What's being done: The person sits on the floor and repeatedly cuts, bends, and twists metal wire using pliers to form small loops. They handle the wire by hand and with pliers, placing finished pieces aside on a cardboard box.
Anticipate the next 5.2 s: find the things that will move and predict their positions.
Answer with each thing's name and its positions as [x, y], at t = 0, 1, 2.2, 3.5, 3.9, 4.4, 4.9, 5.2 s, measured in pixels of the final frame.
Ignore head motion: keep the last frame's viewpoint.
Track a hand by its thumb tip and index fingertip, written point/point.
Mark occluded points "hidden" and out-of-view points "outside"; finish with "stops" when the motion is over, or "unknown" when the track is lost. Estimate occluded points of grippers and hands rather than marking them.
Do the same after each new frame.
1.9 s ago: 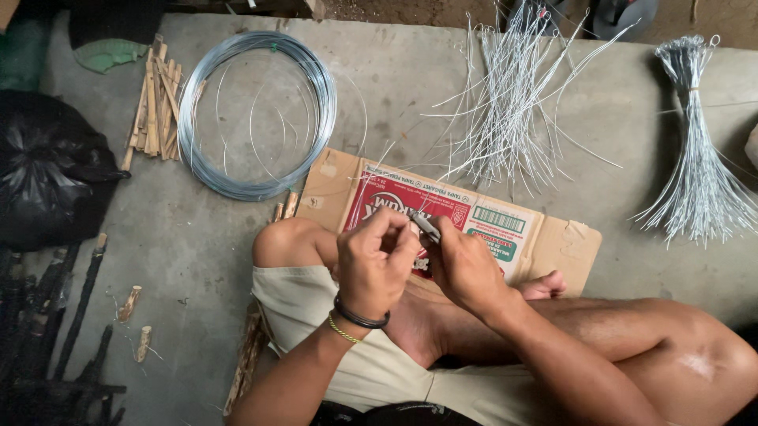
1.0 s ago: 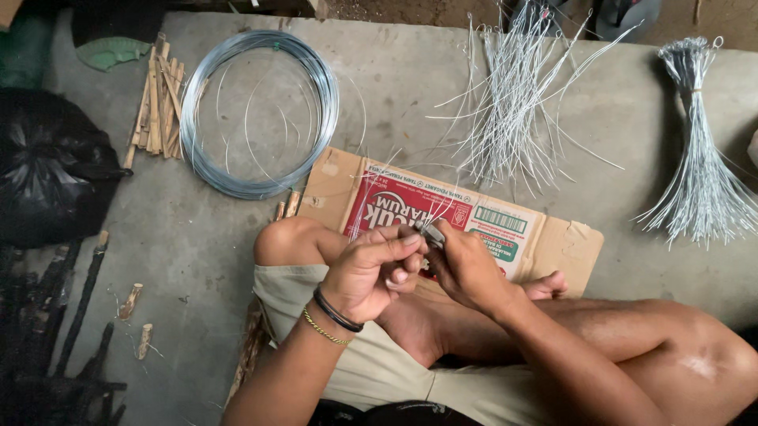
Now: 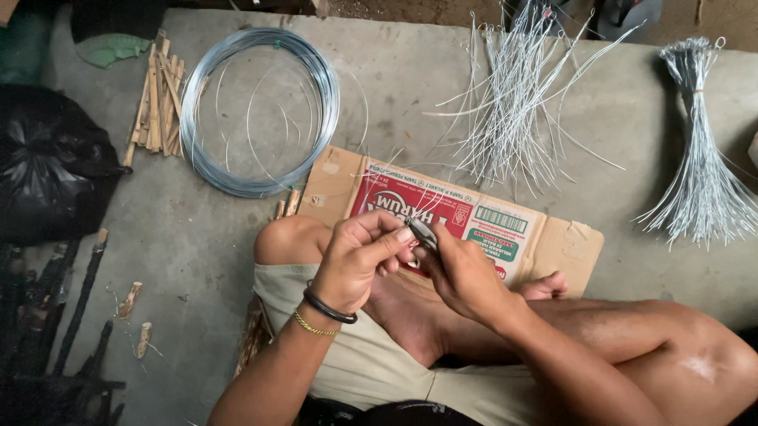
thin wire piece with twisted loop: [419, 211] [435, 218] [444, 224] [438, 218] [444, 222] [444, 220] [428, 203] [428, 197]
left hand: [405, 234]/[407, 236] [403, 223]/[412, 243] [414, 239]/[422, 251] [420, 248]/[419, 260] [418, 248]/[425, 259] [420, 248]/[421, 255] [409, 234]/[402, 233] [404, 230]/[398, 227]
right hand: [426, 256]/[431, 240] [426, 253]/[425, 223] [437, 246]/[436, 233] [431, 254]/[429, 229] [434, 250]/[430, 225] [438, 254]/[439, 237] [429, 258]/[433, 241] [429, 256]/[436, 244]

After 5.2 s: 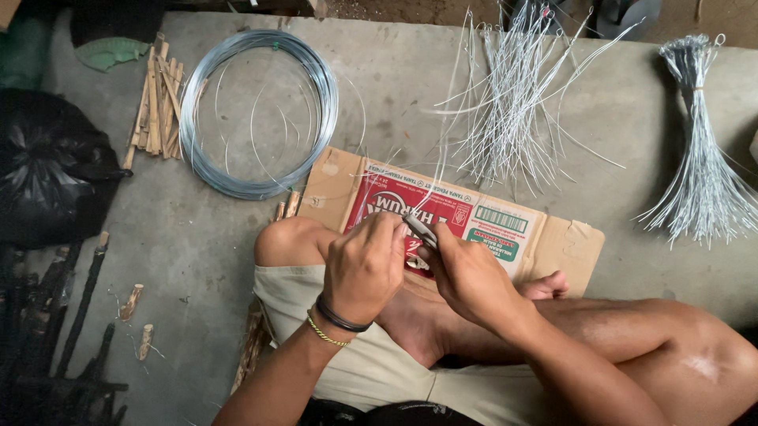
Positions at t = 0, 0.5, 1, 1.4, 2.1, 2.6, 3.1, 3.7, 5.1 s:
grey metal pliers: [426, 234] [429, 231] [436, 238] [434, 233] [422, 220] [446, 227] [486, 239] stops
thin wire piece with twisted loop: [428, 196] [428, 198] [437, 210] [435, 206] [421, 187] [428, 202] [435, 250] [402, 237] [409, 241]
left hand: [403, 229]/[397, 227] [406, 225]/[402, 223] [416, 238]/[419, 249] [415, 231]/[410, 235] [395, 212]/[391, 208] [402, 218]/[404, 222] [430, 264]/[424, 246] [367, 217]/[368, 222] [405, 252]/[403, 244]
right hand: [429, 255]/[436, 243] [424, 246]/[433, 234] [430, 248]/[430, 223] [431, 244]/[434, 230] [436, 244]/[435, 220] [443, 225]/[439, 216] [445, 246]/[440, 232] [432, 255]/[410, 221] [423, 255]/[417, 238]

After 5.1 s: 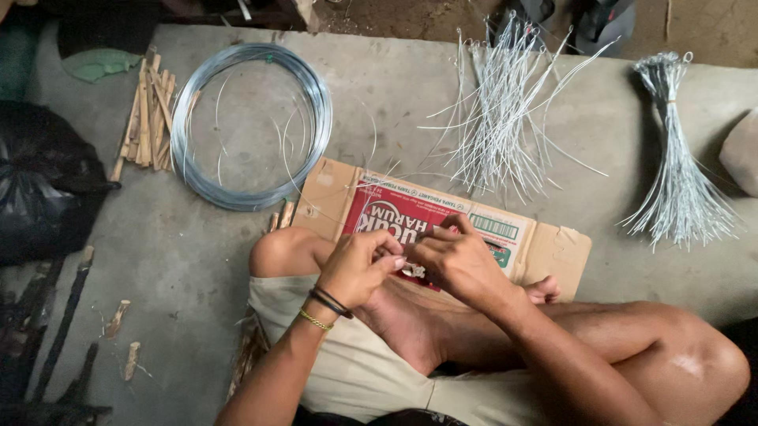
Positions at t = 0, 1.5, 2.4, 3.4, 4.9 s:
orange and black wire cutters: hidden [421, 241] [416, 248] [420, 250] [408, 257]
thin wire piece with twisted loop: [405, 251] [404, 216] [404, 231] [462, 146] hidden
left hand: [401, 261]/[399, 253] [386, 233]/[396, 226] [396, 237]/[403, 227] [423, 189]/[464, 156] [328, 254]/[340, 236]
right hand: [419, 264]/[413, 247] [408, 259]/[409, 232] [401, 263]/[412, 241] [414, 256]/[413, 244] [411, 245]/[413, 229]

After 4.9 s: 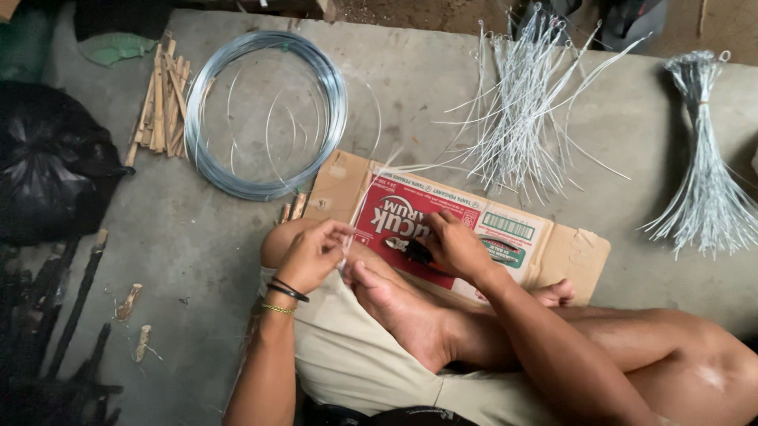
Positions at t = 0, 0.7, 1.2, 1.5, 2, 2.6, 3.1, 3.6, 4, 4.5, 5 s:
orange and black wire cutters: [420, 252] [438, 254] stops
thin wire piece with twisted loop: hidden hidden hidden [361, 266] [317, 331] [169, 398] [302, 277] [378, 208] [426, 185] [482, 247] [497, 264]
small bunch of cut wire strands: [366, 193] [364, 207] [361, 204] [361, 203] [375, 209] [378, 209] [379, 198] [378, 181] [376, 184] [373, 189] [373, 189]
left hand: [340, 247]/[352, 229] [358, 274]/[360, 259] [355, 261]/[356, 254] [361, 301]/[358, 254] [286, 385]/[295, 382] [165, 414]/[170, 408] outside [371, 219]/[389, 180] [369, 193]/[390, 171] [454, 252]/[455, 223] [488, 280]/[494, 253]
right hand: [424, 240]/[426, 223] [370, 225]/[369, 233] [364, 237]/[364, 235] [366, 239]/[366, 232] [373, 232]/[382, 217] [398, 209]/[400, 204] [399, 184]/[398, 182] [400, 199]/[390, 196] [466, 211]/[461, 193] [518, 257]/[519, 244] [519, 269]/[524, 260]

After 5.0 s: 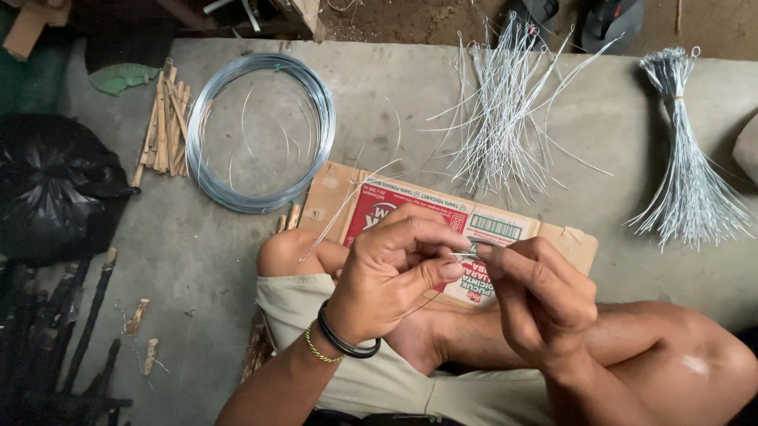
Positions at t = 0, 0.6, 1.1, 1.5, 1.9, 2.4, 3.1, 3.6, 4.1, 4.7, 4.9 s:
thin wire piece with twisted loop: [467, 256] [477, 252] [484, 268] [476, 266] [472, 281] [464, 261] [462, 299] [460, 279] [455, 292] [457, 294] [455, 311]
left hand: [459, 270]/[462, 244] [478, 268]/[462, 261] [487, 305]/[478, 272] [472, 280]/[451, 236] [466, 285]/[459, 279] [457, 261]/[444, 251] [465, 311]/[469, 290] [455, 284]/[453, 278] [460, 314]/[446, 293] [464, 312]/[462, 275] [457, 318]/[457, 301]
right hand: [490, 260]/[492, 250] [474, 287]/[493, 250] [499, 267]/[502, 258] [491, 269]/[491, 271] [479, 280]/[478, 276] [469, 267]/[477, 261] [486, 300]/[485, 296] [477, 284]/[483, 282] [470, 291]/[470, 290] [470, 296]/[473, 294] [471, 308]/[470, 301]

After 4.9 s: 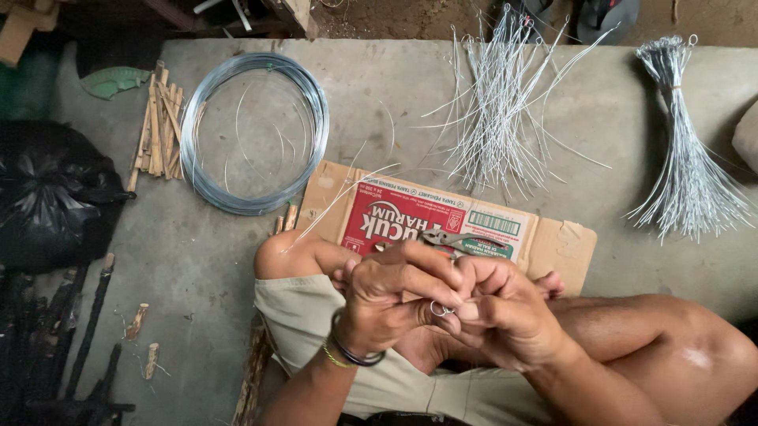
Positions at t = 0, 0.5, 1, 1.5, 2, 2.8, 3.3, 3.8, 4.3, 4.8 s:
orange and black wire cutters: [428, 252] [428, 252] [428, 252] [428, 252] [428, 252] [428, 252] [416, 247] [410, 243] [404, 255] [404, 257]
thin wire piece with twisted loop: [450, 310] [448, 281] [444, 286] [448, 296] [453, 297] [425, 218] [417, 208] [421, 211] [419, 221] [406, 208]
left hand: [452, 317]/[451, 300] [445, 282]/[437, 277] [449, 292]/[433, 285] [454, 311]/[453, 290] [458, 307]/[441, 296] [403, 262]/[401, 266] [385, 250]/[397, 251] [386, 245]/[392, 253] [390, 245]/[392, 254] [377, 235]/[380, 244]
right hand: [466, 305]/[466, 299] [459, 289]/[465, 285] [452, 289]/[456, 288] [465, 290]/[465, 283] [465, 306]/[470, 303] [434, 258]/[428, 247] [411, 271]/[410, 245] [411, 255]/[407, 247] [401, 270]/[403, 233] [408, 272]/[410, 236]

